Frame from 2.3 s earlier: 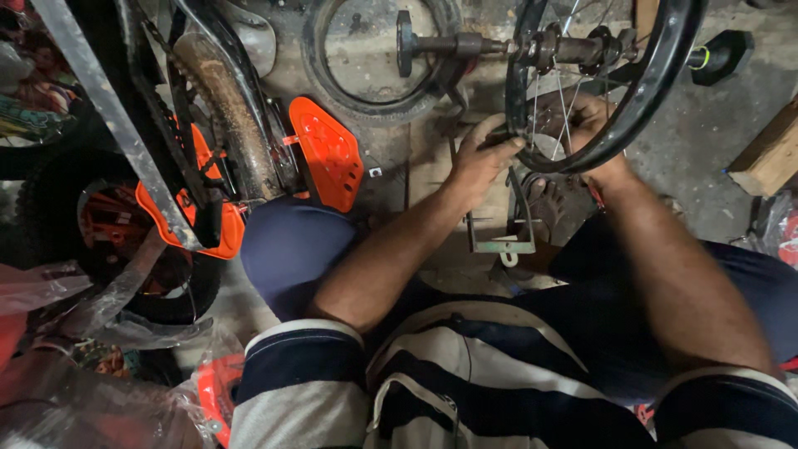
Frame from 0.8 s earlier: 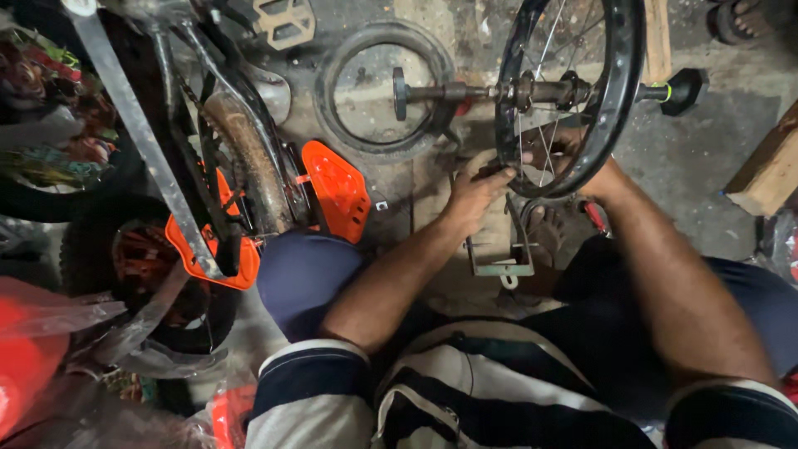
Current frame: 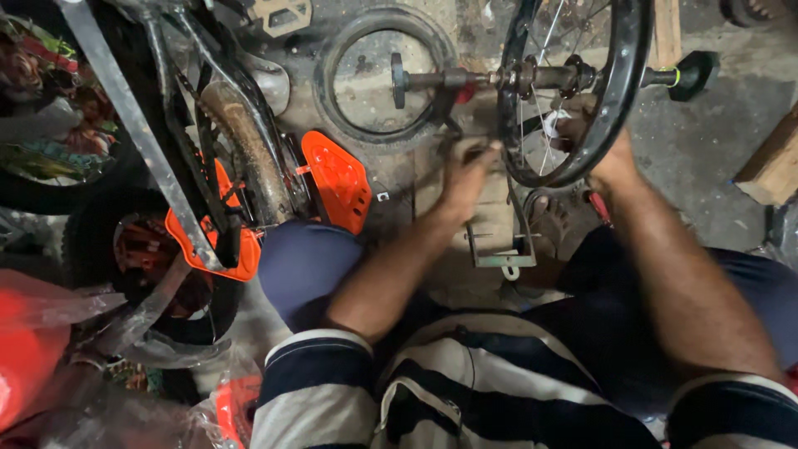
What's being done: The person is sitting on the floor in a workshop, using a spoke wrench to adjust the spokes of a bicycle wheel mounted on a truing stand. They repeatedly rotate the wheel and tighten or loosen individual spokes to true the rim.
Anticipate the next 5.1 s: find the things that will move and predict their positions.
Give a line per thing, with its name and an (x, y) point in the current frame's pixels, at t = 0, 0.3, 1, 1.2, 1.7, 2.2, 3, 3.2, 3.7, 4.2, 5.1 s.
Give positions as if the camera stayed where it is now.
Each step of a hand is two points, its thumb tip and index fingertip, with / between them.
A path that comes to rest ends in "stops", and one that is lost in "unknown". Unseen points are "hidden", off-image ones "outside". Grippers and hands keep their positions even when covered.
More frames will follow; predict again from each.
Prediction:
black spoked bicycle wheel: (574, 75) (574, 75) (538, 89) (539, 87) (543, 84) (546, 72) (542, 76) (536, 71) (540, 68) stops
left hand: (497, 150)/(484, 143) (483, 121)/(457, 114) (481, 105)/(478, 90) (485, 107)/(477, 94) (479, 102)/(486, 82) (477, 94)/(486, 75) (474, 95)/(483, 79) (469, 93)/(480, 75) (457, 130)/(453, 117) (469, 106)/(463, 106) (471, 112)/(466, 112)
right hand: (570, 118)/(565, 109) (599, 120)/(591, 116) (585, 110)/(579, 86) (582, 116)/(579, 84) (587, 108)/(587, 72) (556, 175)/(540, 161) (560, 161)/(575, 113) (563, 201)/(553, 198) (558, 193)/(558, 185) (558, 183)/(558, 181) (564, 175)/(559, 162)

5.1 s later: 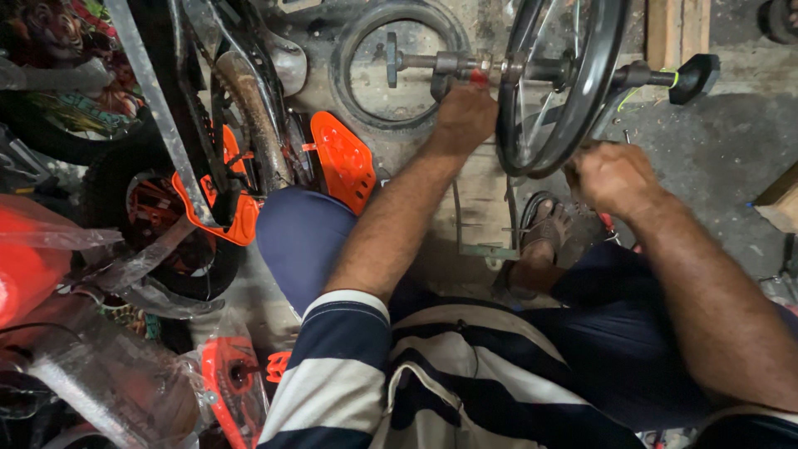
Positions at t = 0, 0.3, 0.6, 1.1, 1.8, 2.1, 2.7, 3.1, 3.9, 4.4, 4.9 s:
left hand: (489, 106)/(485, 107) (487, 113)/(480, 113) (485, 109)/(479, 109) (485, 109)/(478, 112) (491, 106)/(485, 104) (488, 104)/(489, 108) (491, 105)/(488, 107) (491, 110)/(485, 112) (491, 107)/(490, 106) (490, 108)/(490, 110) (505, 151)/(501, 141)
right hand: (573, 172)/(571, 160) (631, 56)/(634, 22) (582, 182)/(571, 162) (582, 204)/(575, 176) (528, 192)/(569, 185) (528, 186)/(567, 190) (525, 191)/(561, 184) (520, 198)/(563, 175) (558, 167)/(582, 158) (537, 173)/(551, 167) (556, 191)/(553, 175)

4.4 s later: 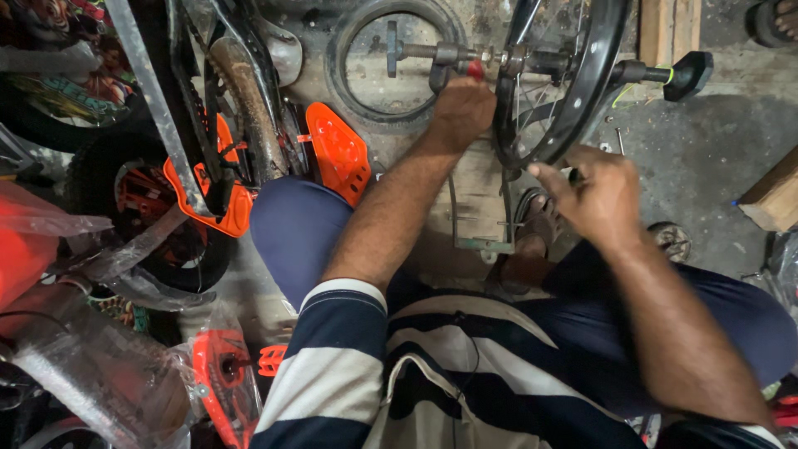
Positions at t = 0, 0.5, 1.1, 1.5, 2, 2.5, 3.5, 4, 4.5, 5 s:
black spoked bicycle wheel: (560, 61) (571, 67) (586, 69) stops
left hand: (486, 99)/(486, 102) (499, 143)/(495, 134) (510, 142)/(510, 130) (510, 141)/(511, 130) (512, 141)/(511, 129) (510, 142)/(510, 129) (511, 143)/(512, 130) (511, 140)/(511, 130) (510, 140)/(510, 127) (506, 134)/(507, 126)
right hand: (533, 163)/(547, 158) (549, 184)/(546, 168) (525, 127)/(527, 113) (523, 129)/(523, 116) (523, 130)/(533, 120) (527, 129)/(528, 113) (527, 127)/(530, 110) (519, 132)/(534, 125) (536, 122)/(537, 106) (532, 139)/(535, 129)

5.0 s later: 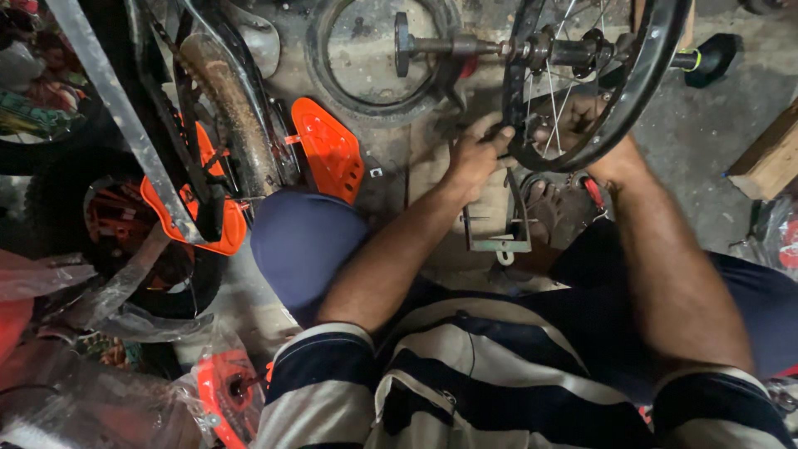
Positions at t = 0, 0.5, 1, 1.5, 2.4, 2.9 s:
small metal spoke wrench: (539, 132) (534, 129) (527, 126) (552, 118) (531, 117) (522, 120)
right hand: (544, 137)/(547, 126) (538, 137)/(540, 124) (517, 138)/(534, 124) (572, 115)/(577, 98) (541, 116)/(534, 107) (521, 136)/(517, 106)

